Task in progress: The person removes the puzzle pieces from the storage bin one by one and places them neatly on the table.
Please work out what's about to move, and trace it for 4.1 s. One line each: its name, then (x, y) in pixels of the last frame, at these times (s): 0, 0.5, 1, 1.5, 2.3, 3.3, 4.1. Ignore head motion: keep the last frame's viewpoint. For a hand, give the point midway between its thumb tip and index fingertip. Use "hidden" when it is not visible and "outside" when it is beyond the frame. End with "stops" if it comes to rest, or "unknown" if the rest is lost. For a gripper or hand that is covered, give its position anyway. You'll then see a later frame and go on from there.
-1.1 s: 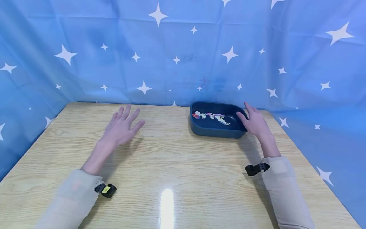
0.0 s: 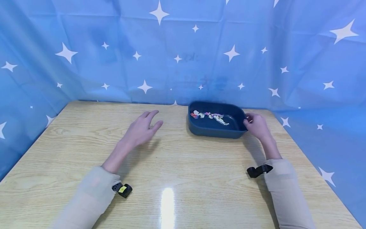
dark blue storage bin: (218, 120) (208, 121) (200, 122) (196, 123) stops
left hand: (165, 116) (174, 114) (180, 113) (187, 114) (185, 116) (188, 122) (187, 125)
right hand: (250, 118) (241, 120) (233, 120) (228, 120) stops

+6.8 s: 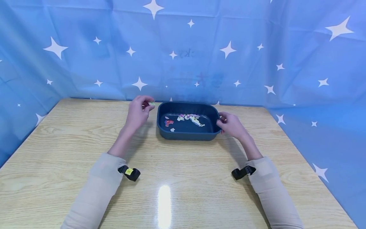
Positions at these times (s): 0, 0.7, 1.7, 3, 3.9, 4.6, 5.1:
small green puzzle piece: (150, 104) (147, 114) (149, 119) stops
left hand: (157, 103) (152, 114) (150, 113) (181, 119) (180, 125) (187, 123) (187, 124)

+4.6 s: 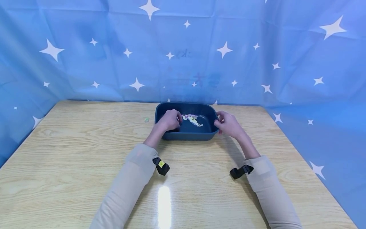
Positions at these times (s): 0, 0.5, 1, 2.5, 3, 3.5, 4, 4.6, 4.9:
small pink and purple puzzle piece: hidden hidden hidden (184, 112) (175, 108) (165, 106) (144, 110) (140, 116) (141, 118)
left hand: (185, 124) (185, 124) (185, 125) (189, 112) (182, 109) (171, 107) (151, 110) (145, 116) (145, 118)

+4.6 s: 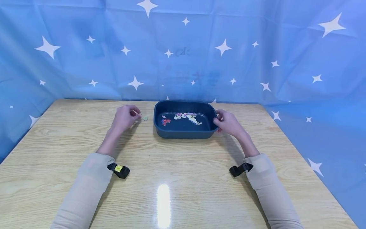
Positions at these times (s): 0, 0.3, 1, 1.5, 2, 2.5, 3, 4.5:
left hand: (144, 115) (144, 117) (145, 113) (155, 108) (168, 111) (177, 116) (181, 115) (186, 124)

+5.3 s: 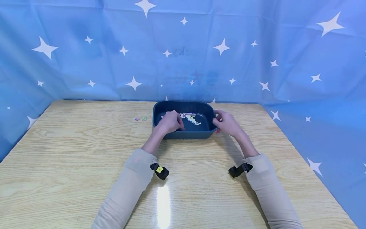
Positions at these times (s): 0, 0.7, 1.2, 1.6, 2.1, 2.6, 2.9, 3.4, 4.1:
red puzzle piece: (182, 128) (185, 116) (179, 112) (164, 112) (141, 111) (131, 116) stops
left hand: (186, 127) (187, 115) (182, 110) (166, 110) (143, 111) (133, 116) (131, 118) (132, 118) (136, 110)

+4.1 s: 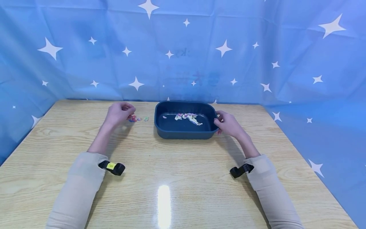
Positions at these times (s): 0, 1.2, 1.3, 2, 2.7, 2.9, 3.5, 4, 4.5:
tiny pale puzzle piece: (165, 117) (165, 117) (165, 117) hidden hidden hidden hidden (177, 125) (177, 123)
left hand: (138, 110) (170, 109) (172, 110) (179, 110) (184, 117) (183, 117) (182, 120) (180, 122) (180, 123)

